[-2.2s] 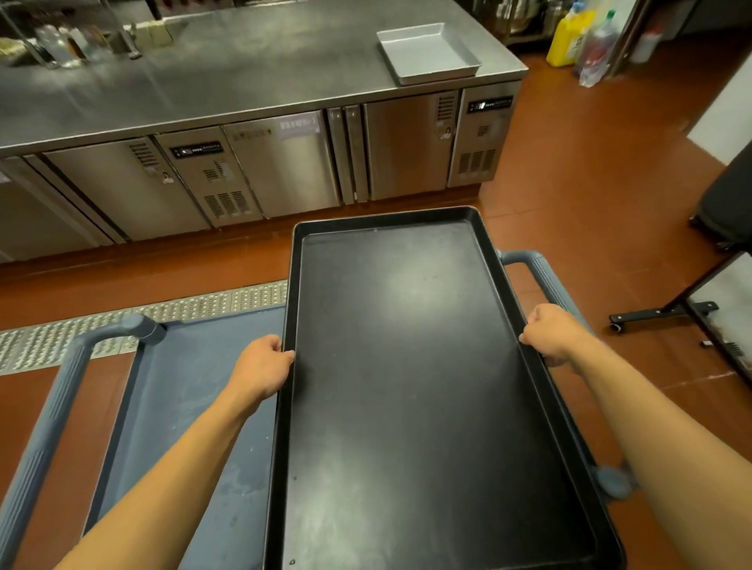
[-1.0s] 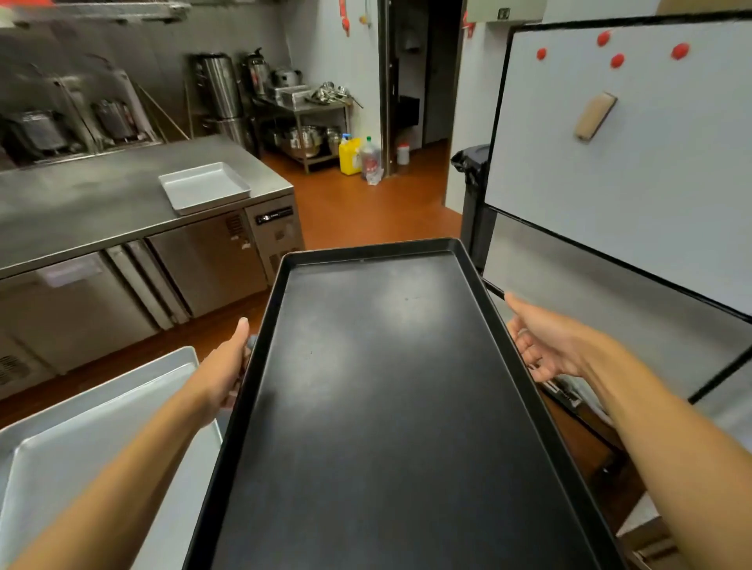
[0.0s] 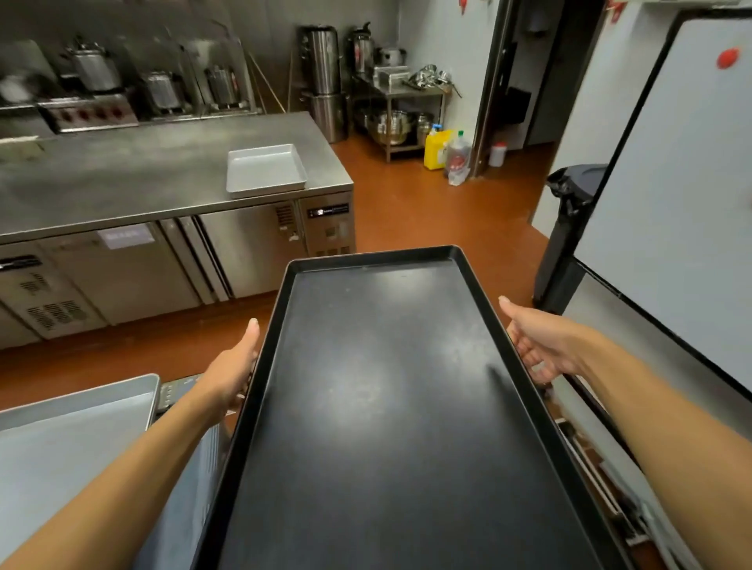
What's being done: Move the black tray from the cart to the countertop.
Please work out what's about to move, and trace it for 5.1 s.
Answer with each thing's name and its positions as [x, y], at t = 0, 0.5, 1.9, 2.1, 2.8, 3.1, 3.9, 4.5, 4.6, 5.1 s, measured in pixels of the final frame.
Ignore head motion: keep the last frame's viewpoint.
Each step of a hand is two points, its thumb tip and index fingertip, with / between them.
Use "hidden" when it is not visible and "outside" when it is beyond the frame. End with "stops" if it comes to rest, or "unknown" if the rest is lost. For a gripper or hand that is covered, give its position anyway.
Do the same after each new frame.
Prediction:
black baking tray: [388, 405] [356, 251] [253, 127] [250, 124] [256, 99] [251, 100] [252, 120] [257, 137] [258, 138] [259, 147]
left hand: [259, 319]/[274, 375] [247, 237]/[255, 276] [197, 135]/[215, 168] [199, 129]/[214, 157] [212, 110]/[218, 125] [212, 113]/[216, 126] [221, 136]/[221, 141] [224, 158]/[221, 154] [223, 158]/[221, 156] [225, 166]/[223, 165]
right hand: [497, 304]/[500, 353] [436, 216]/[447, 246] [313, 139]/[318, 156] [308, 137]/[313, 160] [300, 119]/[304, 132] [298, 118]/[301, 128] [293, 134]/[297, 140] [298, 149]/[299, 149] [298, 151]/[299, 151] [299, 157]/[300, 157]

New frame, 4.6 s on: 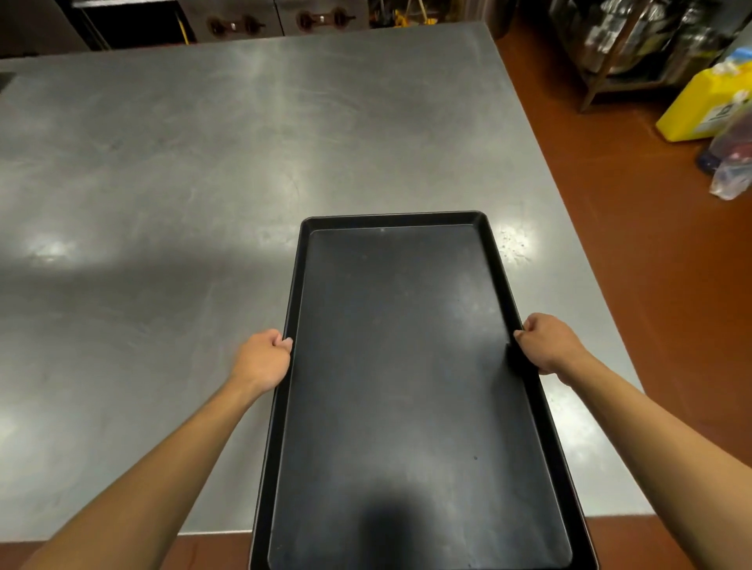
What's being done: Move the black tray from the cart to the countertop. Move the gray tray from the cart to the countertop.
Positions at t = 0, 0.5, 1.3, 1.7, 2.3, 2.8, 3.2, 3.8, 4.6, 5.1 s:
black baking tray: [408, 370] [405, 372] [403, 360] [403, 357] [402, 358] [409, 351] stops
left hand: [282, 341]/[274, 353] [287, 346]/[280, 364] [290, 341]/[287, 355] [293, 340]/[289, 352] [298, 337]/[286, 349] [284, 239]/[272, 246] unknown
right hand: [519, 331]/[525, 341] [509, 335]/[517, 345] [502, 329]/[510, 337] [502, 328]/[509, 333] [500, 329]/[512, 336] [457, 233]/[469, 239] outside unknown

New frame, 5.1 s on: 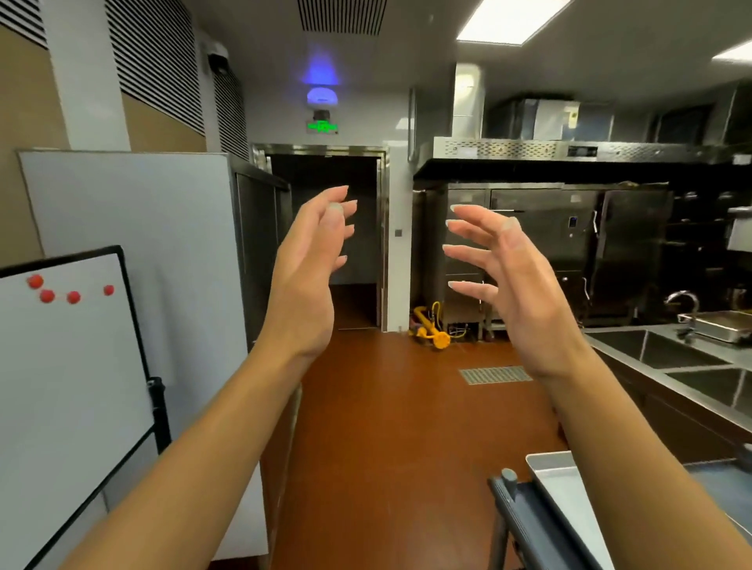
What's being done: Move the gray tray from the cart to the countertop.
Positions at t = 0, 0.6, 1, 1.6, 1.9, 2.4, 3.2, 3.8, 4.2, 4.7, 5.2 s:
gray metal tray: [582, 505] [582, 505] [582, 505] [582, 505] [582, 505] [582, 505] [582, 505] [582, 505] [582, 505] [661, 534] [659, 537]
left hand: [338, 208]/[348, 184] [370, 221]/[373, 209] [361, 214]/[367, 207] [387, 226]/[393, 223] [424, 226]/[430, 224] [528, 243]/[541, 243] [633, 330]/[637, 342] outside outside outside outside
right hand: [498, 226]/[459, 207] [433, 230]/[419, 221] [404, 218]/[399, 214] [420, 230]/[416, 227] [455, 232]/[452, 230] [548, 253]/[558, 254] [584, 349]/[599, 368] [651, 492]/[655, 518] [608, 537]/[606, 539] [598, 563]/[591, 542] outside/[587, 557]

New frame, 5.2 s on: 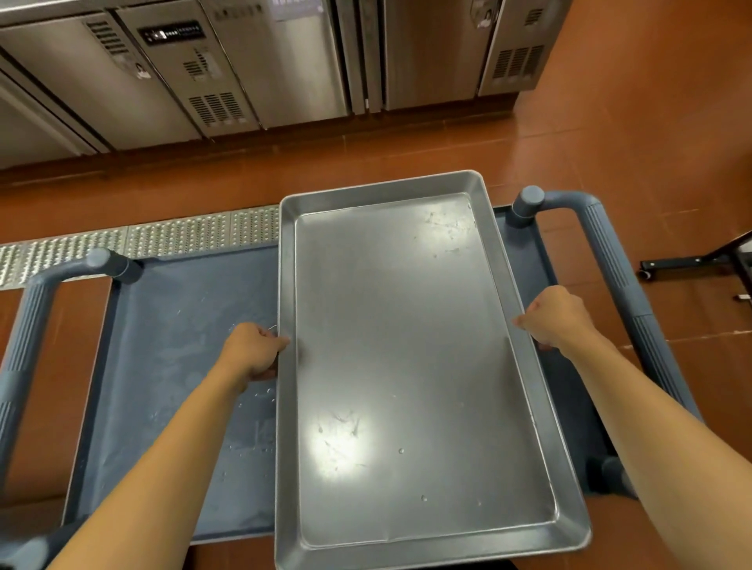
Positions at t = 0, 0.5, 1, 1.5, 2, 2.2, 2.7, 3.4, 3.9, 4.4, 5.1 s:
gray metal tray: [409, 358] [404, 369] [419, 365] [468, 410] outside outside outside outside outside outside outside
left hand: [282, 343]/[267, 349] [274, 335]/[266, 335] [248, 326]/[257, 338] [212, 306]/[231, 346] [280, 393]/[289, 465] [431, 433]/[441, 546] outside outside outside outside outside
right hand: [519, 319]/[534, 327] [532, 315]/[537, 310] [557, 295]/[572, 289] [662, 259]/[670, 291] outside outside outside outside outside outside outside

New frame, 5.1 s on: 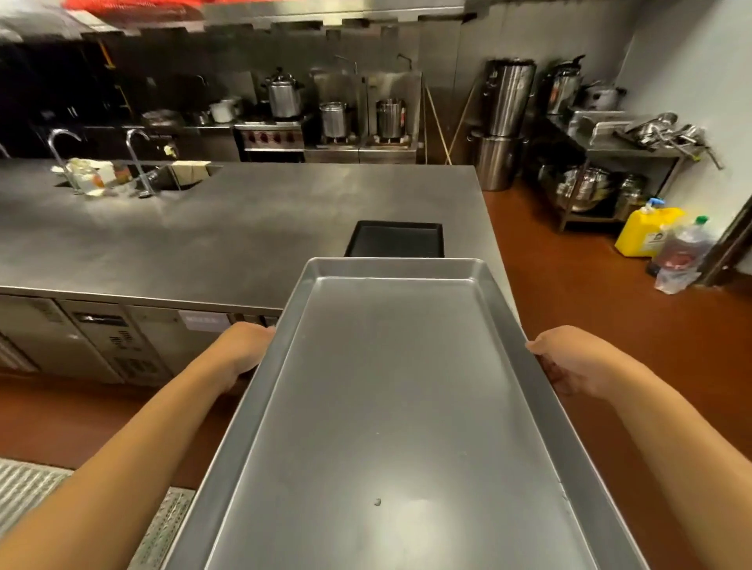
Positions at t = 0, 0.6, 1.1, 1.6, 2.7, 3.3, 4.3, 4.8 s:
gray metal tray: [397, 405] [390, 277] [390, 251] [391, 257] stops
left hand: [277, 330]/[276, 348] [319, 244]/[315, 257] [329, 232]/[327, 233] [337, 238]/[334, 241] [342, 243]/[338, 252] [341, 246]/[340, 254] [338, 191]/[339, 203] [312, 181]/[314, 197]
right hand: [530, 350]/[529, 365] [470, 253]/[471, 262] [451, 232]/[451, 237] [447, 240]/[450, 249] [444, 249]/[447, 258] [447, 252]/[449, 260] [421, 194]/[417, 203] [422, 181]/[420, 186]

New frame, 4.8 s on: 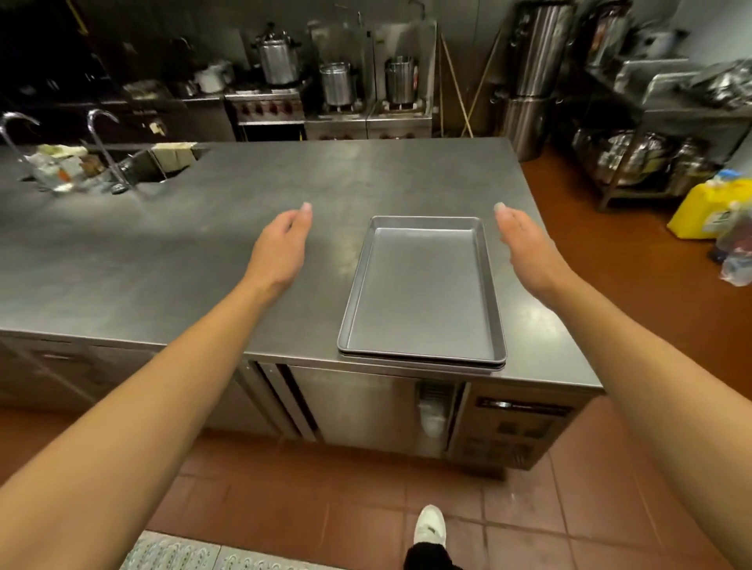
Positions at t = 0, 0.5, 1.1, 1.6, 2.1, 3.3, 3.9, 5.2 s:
left hand: [306, 209]/[312, 233] [255, 344]/[285, 318] unknown
right hand: [501, 208]/[489, 209] [707, 365]/[635, 313] unknown

